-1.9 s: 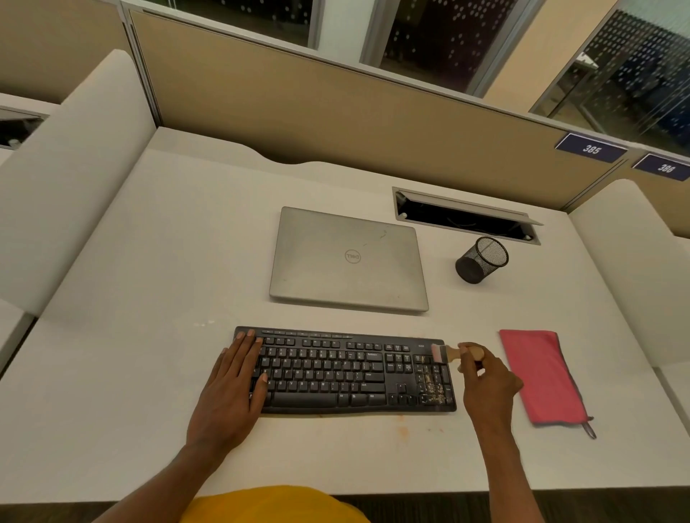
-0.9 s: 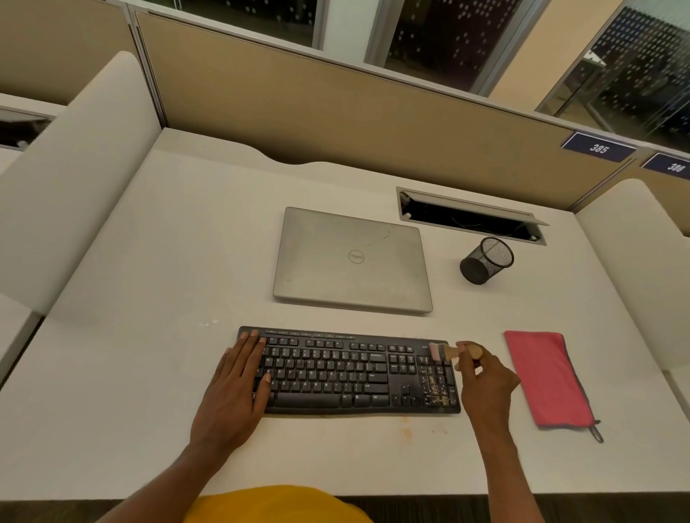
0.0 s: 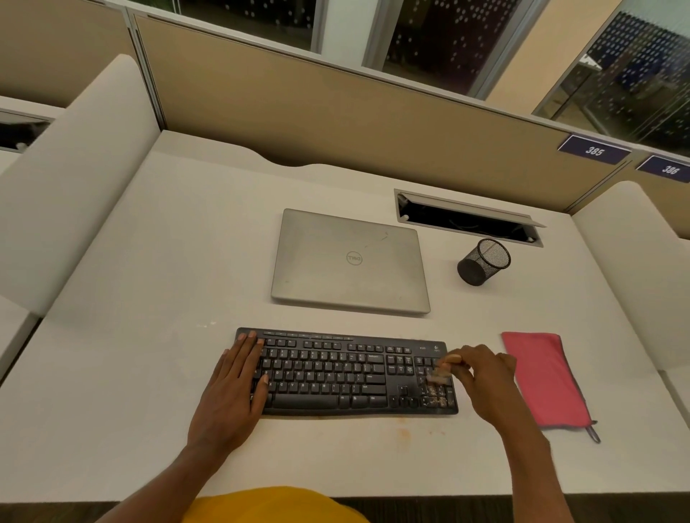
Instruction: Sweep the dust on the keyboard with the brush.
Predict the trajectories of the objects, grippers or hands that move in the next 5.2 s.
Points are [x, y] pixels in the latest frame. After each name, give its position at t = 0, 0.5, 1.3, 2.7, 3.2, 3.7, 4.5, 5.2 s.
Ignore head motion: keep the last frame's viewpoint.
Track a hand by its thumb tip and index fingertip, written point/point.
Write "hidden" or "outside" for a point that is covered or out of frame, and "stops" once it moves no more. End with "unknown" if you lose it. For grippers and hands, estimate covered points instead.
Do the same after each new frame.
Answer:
right hand: [450, 359]/[441, 361] [445, 369]/[438, 372] [458, 355]/[449, 353] [457, 355]/[454, 364] [461, 349]/[453, 357] [453, 349]/[444, 355] [462, 342]/[465, 355] [446, 349]/[451, 360]

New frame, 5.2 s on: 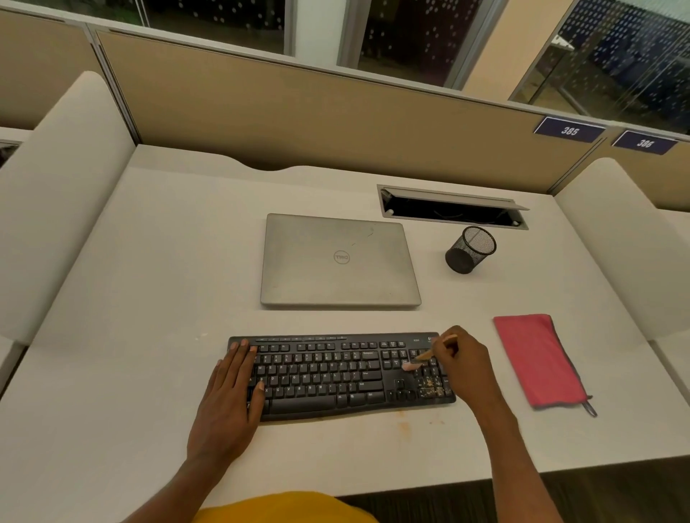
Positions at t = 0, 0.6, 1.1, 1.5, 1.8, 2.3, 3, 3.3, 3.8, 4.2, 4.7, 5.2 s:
small wooden-handled paintbrush: [426, 356] [436, 359] [442, 357] [436, 359] [434, 353] [433, 355] [457, 352] [436, 360] [438, 363] [432, 369] [437, 370] [431, 369]
right hand: [438, 339]/[443, 350] [446, 343]/[451, 353] [449, 345]/[453, 353] [444, 344]/[449, 354] [442, 341]/[448, 350] [441, 342]/[446, 350] [453, 340]/[457, 348] [447, 344]/[453, 353] [453, 348]/[458, 357] [444, 354]/[450, 363] stops

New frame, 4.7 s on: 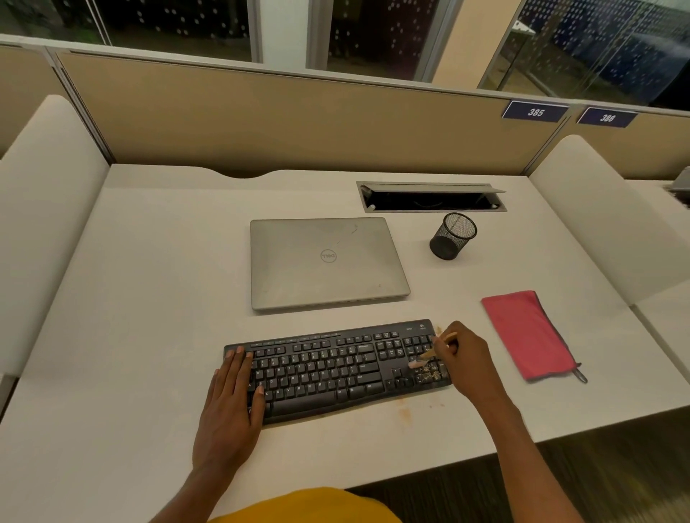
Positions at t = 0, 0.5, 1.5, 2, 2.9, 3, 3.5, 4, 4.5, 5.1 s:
small wooden-handled paintbrush: [430, 354] [424, 354] [437, 353] [449, 352] [433, 358] [454, 353] [443, 360] [439, 359] [445, 335] [442, 335]
right hand: [438, 339]/[444, 348] [435, 338]/[441, 348] [448, 338]/[455, 346] [456, 339]/[461, 346] [445, 344]/[448, 351] [454, 343]/[459, 349] [451, 345]/[457, 353] [450, 341]/[457, 358] [458, 331]/[449, 334] [457, 331]/[448, 335]

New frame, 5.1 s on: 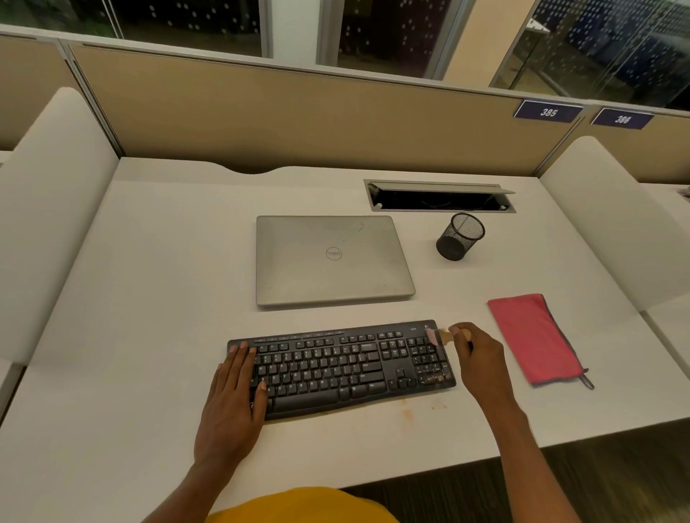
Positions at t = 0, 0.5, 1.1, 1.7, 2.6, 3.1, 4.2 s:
small wooden-handled paintbrush: [446, 336] [456, 349] [463, 366] [474, 376] [457, 324] [454, 345] [454, 357]
right hand: [462, 333]/[453, 337] [471, 343]/[460, 345] [478, 362]/[469, 362] [492, 364]/[484, 370] [475, 323]/[465, 322] [469, 341]/[461, 340] [470, 357]/[460, 353]

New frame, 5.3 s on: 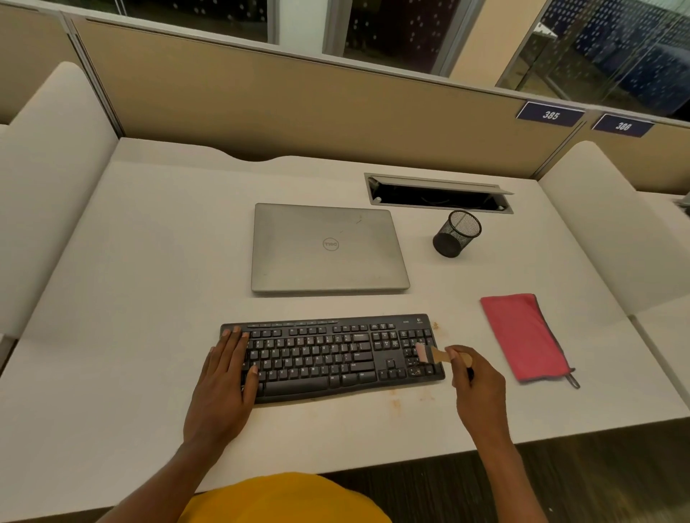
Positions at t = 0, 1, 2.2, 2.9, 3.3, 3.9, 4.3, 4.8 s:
small wooden-handled paintbrush: [440, 356] [444, 360] [438, 358] [447, 352] [428, 355] [416, 373] [437, 376] [459, 385]
right hand: [454, 358]/[445, 351] [457, 359]/[449, 357] [447, 354]/[440, 362] [445, 344]/[440, 345] [444, 346]/[436, 349] [433, 368]/[425, 365] [448, 379]/[439, 373] [476, 390]/[469, 382]

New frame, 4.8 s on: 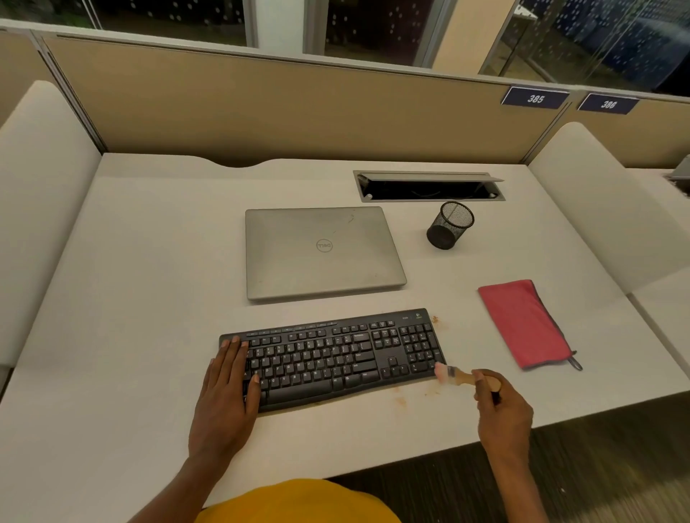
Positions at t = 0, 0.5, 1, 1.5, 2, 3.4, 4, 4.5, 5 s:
small wooden-handled paintbrush: [463, 377] [451, 362] [424, 369] [418, 362] [410, 364] [410, 322] [418, 342] [461, 379] [423, 395]
right hand: [479, 381]/[472, 374] [458, 363]/[449, 357] [433, 353]/[427, 365] [427, 351]/[419, 356] [420, 355]/[414, 362] [421, 316]/[411, 322] [428, 341]/[419, 338] [467, 393]/[462, 380] [423, 419]/[415, 399]

